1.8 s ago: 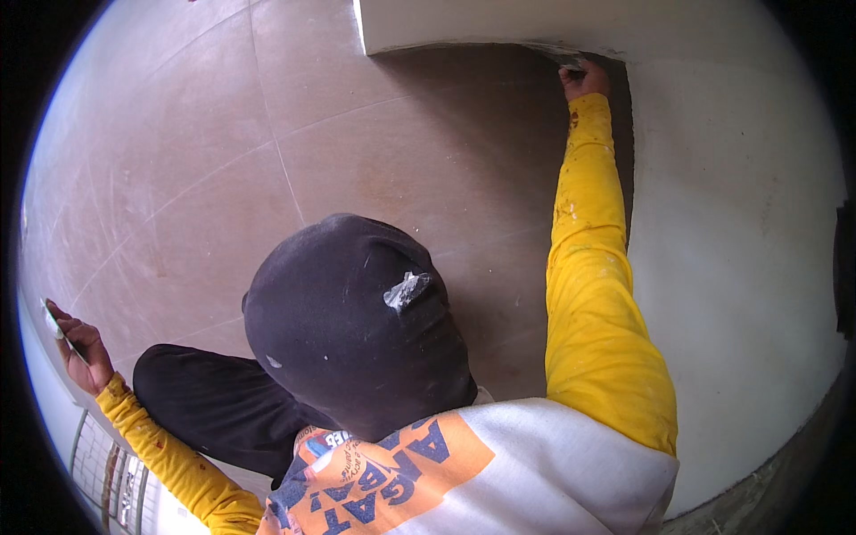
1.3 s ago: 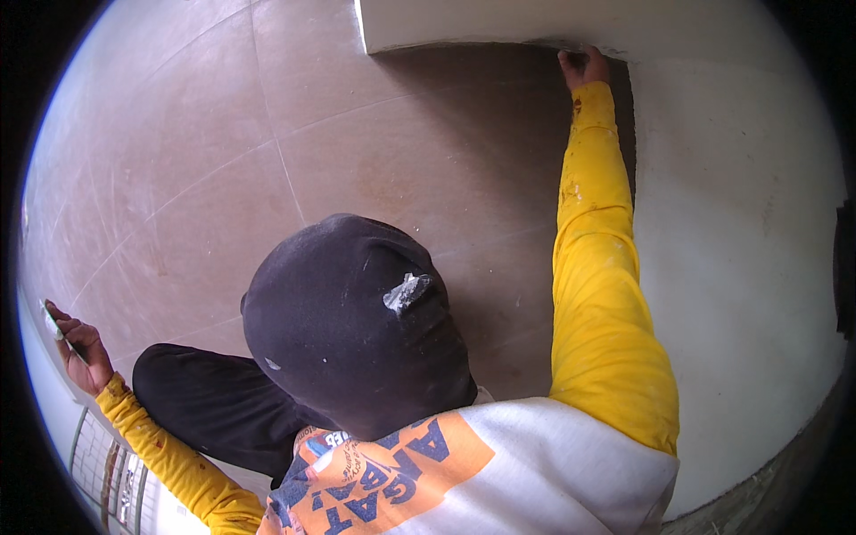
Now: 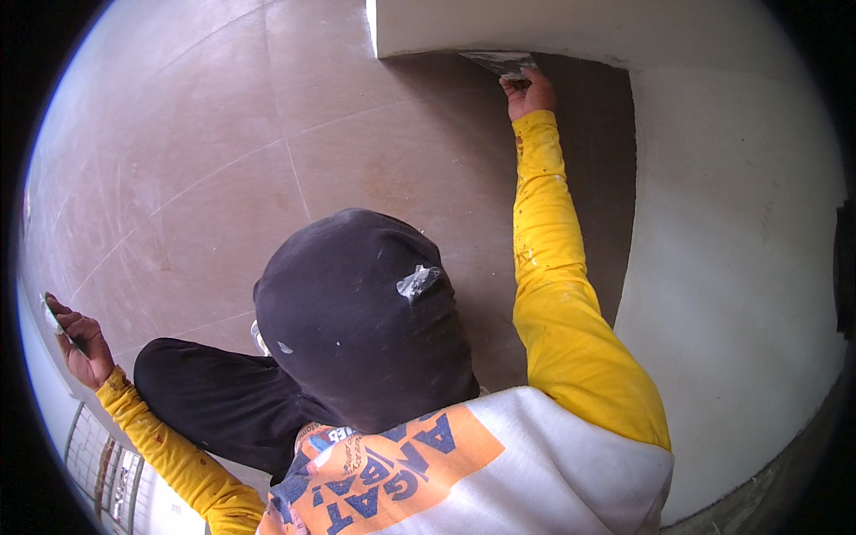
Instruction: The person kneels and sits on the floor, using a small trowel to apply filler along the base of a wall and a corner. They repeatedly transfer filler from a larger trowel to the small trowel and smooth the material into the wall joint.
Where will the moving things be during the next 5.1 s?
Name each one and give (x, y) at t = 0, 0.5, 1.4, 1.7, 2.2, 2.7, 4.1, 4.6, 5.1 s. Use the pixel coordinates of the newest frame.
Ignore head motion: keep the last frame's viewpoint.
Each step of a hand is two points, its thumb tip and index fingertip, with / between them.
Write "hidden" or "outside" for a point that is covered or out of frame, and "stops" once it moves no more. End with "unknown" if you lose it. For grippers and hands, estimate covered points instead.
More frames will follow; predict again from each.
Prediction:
large metal putty scraper: (59, 325) (57, 320) (58, 322) (59, 314) (132, 276) (149, 423) (172, 421) (131, 319) (117, 299)
small metal putty scraper: (506, 63) (507, 46) (583, 61) (607, 73) (326, 155) (125, 406) (240, 496) (514, 157) (502, 88)
left hand: (57, 331)/(52, 292) (56, 327)/(51, 288) (56, 327)/(50, 290) (57, 323)/(52, 286) (88, 300)/(97, 263) (117, 429)/(113, 399) (137, 426)/(142, 403) (112, 340)/(109, 311) (105, 319)/(103, 298)
right hand: (524, 69)/(527, 64) (537, 46)/(535, 41) (586, 66)/(595, 65) (594, 86)/(612, 83) (374, 186)/(362, 151) (181, 391)/(163, 436) outside (534, 162)/(530, 143) (516, 96)/(518, 90)

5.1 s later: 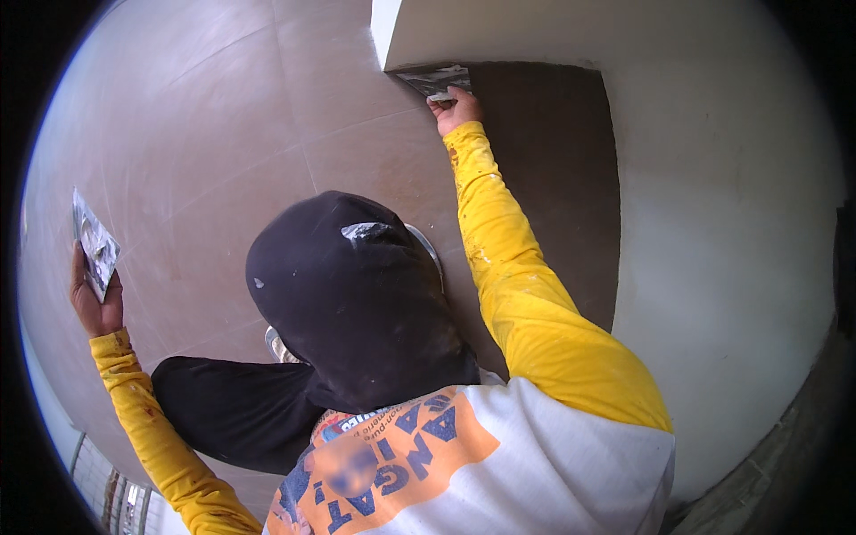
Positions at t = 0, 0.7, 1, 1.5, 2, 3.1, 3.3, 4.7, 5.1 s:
large metal putty scraper: (95, 243) (92, 243) (100, 236) (73, 231) (68, 220) (51, 178) (54, 186) (60, 204) (62, 203)
small metal putty scraper: (439, 83) (421, 92) (344, 129) (73, 176) (97, 171) (228, 71) (341, 122) (368, 66) (417, 80)
left hand: (81, 258)/(84, 239) (74, 253)/(80, 232) (76, 243)/(84, 220) (45, 226)/(68, 207) (41, 224)/(58, 204) unknown
right hand: (450, 87)/(454, 84) (440, 88)/(445, 85) (368, 135)/(362, 115) (102, 156)/(77, 201) (120, 139)/(99, 182) (264, 51)/(261, 60) (359, 122)/(352, 122) (371, 74)/(377, 72) (426, 85)/(435, 84)

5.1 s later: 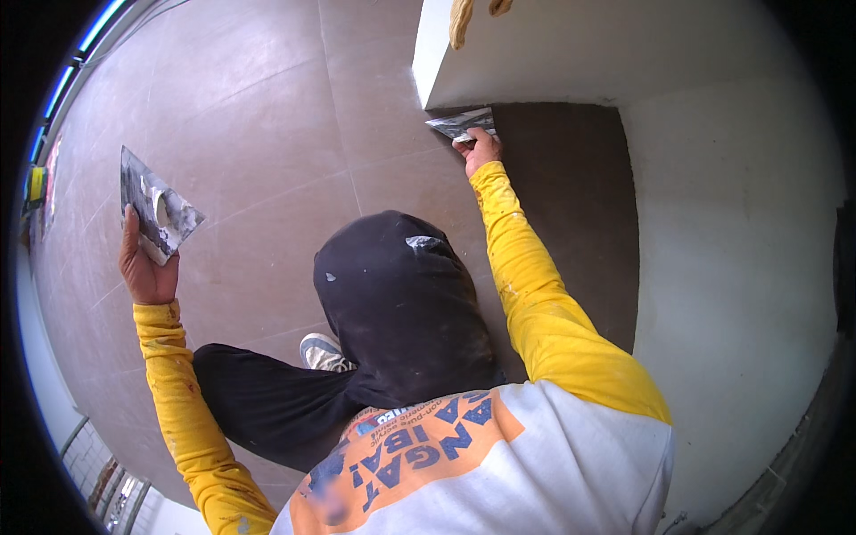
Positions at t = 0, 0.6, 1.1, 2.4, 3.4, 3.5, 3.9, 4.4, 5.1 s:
small metal putty scraper: (464, 124) (447, 109) (464, 124) (480, 115) (470, 119) (485, 114) (462, 105) (435, 127) (292, 118)
right hand: (472, 129)/(478, 127) (459, 100)/(465, 98) (470, 129)/(475, 125) (487, 119)/(491, 118) (482, 122)/(484, 119) (496, 117)/(500, 115) (466, 113)/(470, 108) (443, 129)/(446, 124) (317, 150)/(297, 124)

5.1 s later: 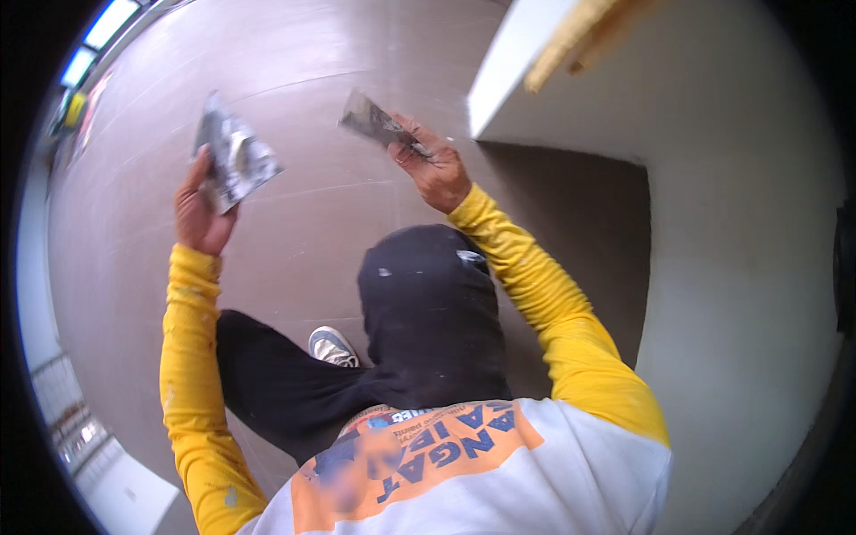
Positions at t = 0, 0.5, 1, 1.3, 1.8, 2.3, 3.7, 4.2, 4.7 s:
large metal putty scraper: (234, 156) (239, 161) (251, 180) (208, 174) (216, 175) (219, 176) (220, 181) stops
small metal putty scraper: (377, 123) (319, 96) (310, 129) (436, 164) (470, 163) (465, 144) (450, 136) (472, 145) (466, 155)
left hand: (202, 152)/(220, 137) (210, 142)/(233, 132) (220, 152)/(244, 147) (188, 160)/(204, 149) (197, 160)/(212, 153) (199, 161)/(216, 150) (199, 164)/(216, 154) stops
right hand: (392, 158)/(380, 130) (364, 96)/(311, 99) (359, 111)/(317, 146) (450, 176)/(446, 157) (482, 167)/(478, 161) (483, 138)/(481, 136) (444, 136)/(452, 131) (484, 147)/(484, 144) (474, 158)/(476, 154)

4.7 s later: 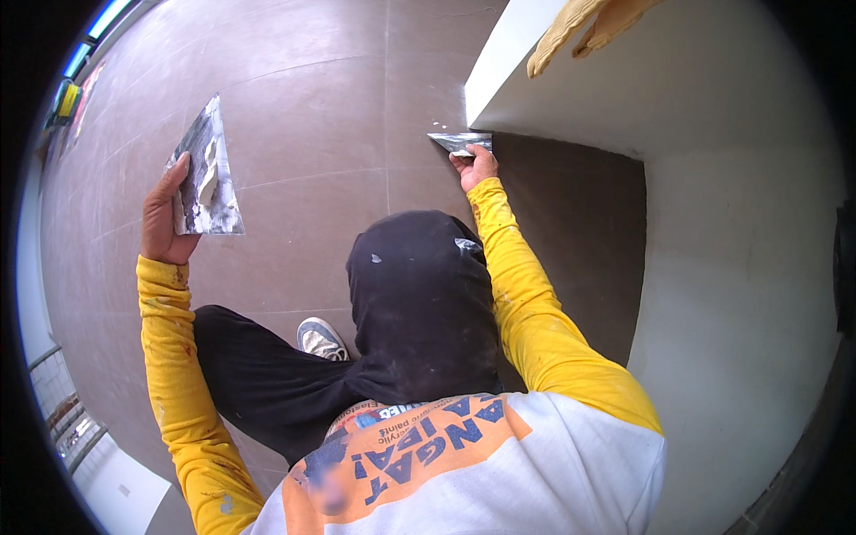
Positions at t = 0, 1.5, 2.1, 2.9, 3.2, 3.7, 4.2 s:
large metal putty scraper: (206, 177) (207, 180) (205, 182) (207, 189) (208, 183) (219, 153) (192, 180)
small metal putty scraper: (463, 142) (469, 134) (485, 147) (508, 150) (492, 133) (259, 159) (294, 131)
left hand: (185, 160)/(204, 150) (184, 163)/(203, 152) (183, 163)/(202, 152) (184, 171)/(203, 158) (185, 165)/(204, 155) (185, 150)/(211, 133) (163, 166)/(187, 150)
right hand: (471, 145)/(473, 142) (492, 134)/(494, 131) (496, 153)/(497, 149) (523, 155)/(525, 143) (511, 136)/(513, 129) (318, 182)/(247, 179) (348, 137)/(289, 143)

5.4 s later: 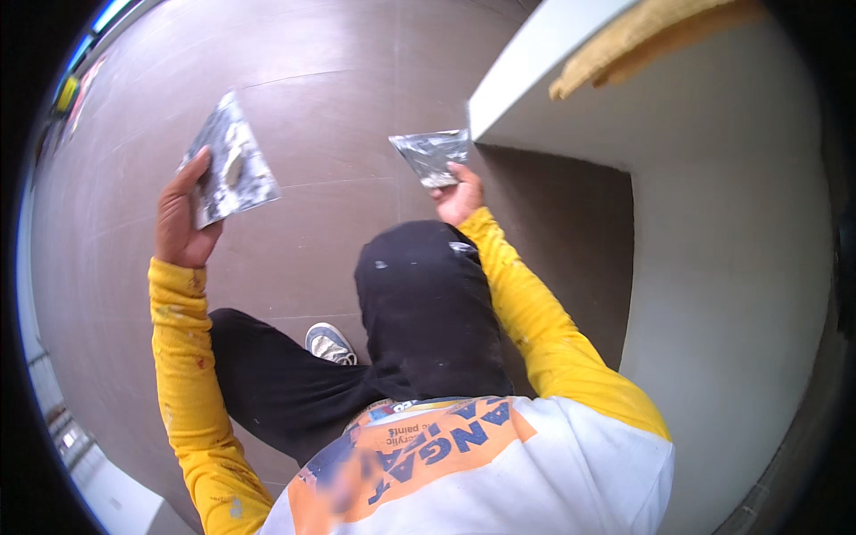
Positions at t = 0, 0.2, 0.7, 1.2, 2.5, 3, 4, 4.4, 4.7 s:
large metal putty scraper: (230, 166) (224, 167) (206, 177) (202, 179) (206, 164) (205, 165) (212, 165) stops
small metal putty scraper: (433, 154) (438, 139) (446, 113) (444, 103) (441, 70) (433, 85) (474, 137) (465, 130) (474, 134)
left hand: (205, 151)/(219, 145) (200, 155)/(213, 149) (186, 160)/(200, 156) (179, 165)/(193, 161) (185, 149)/(199, 143) stops
right hand: (447, 162)/(443, 156) (440, 150)/(437, 144) (443, 119)/(441, 116) (450, 109)/(447, 106) (436, 74)/(432, 72) (431, 91)/(429, 87) (485, 141)/(485, 140) (475, 131)/(477, 128) (483, 141)/(486, 135)

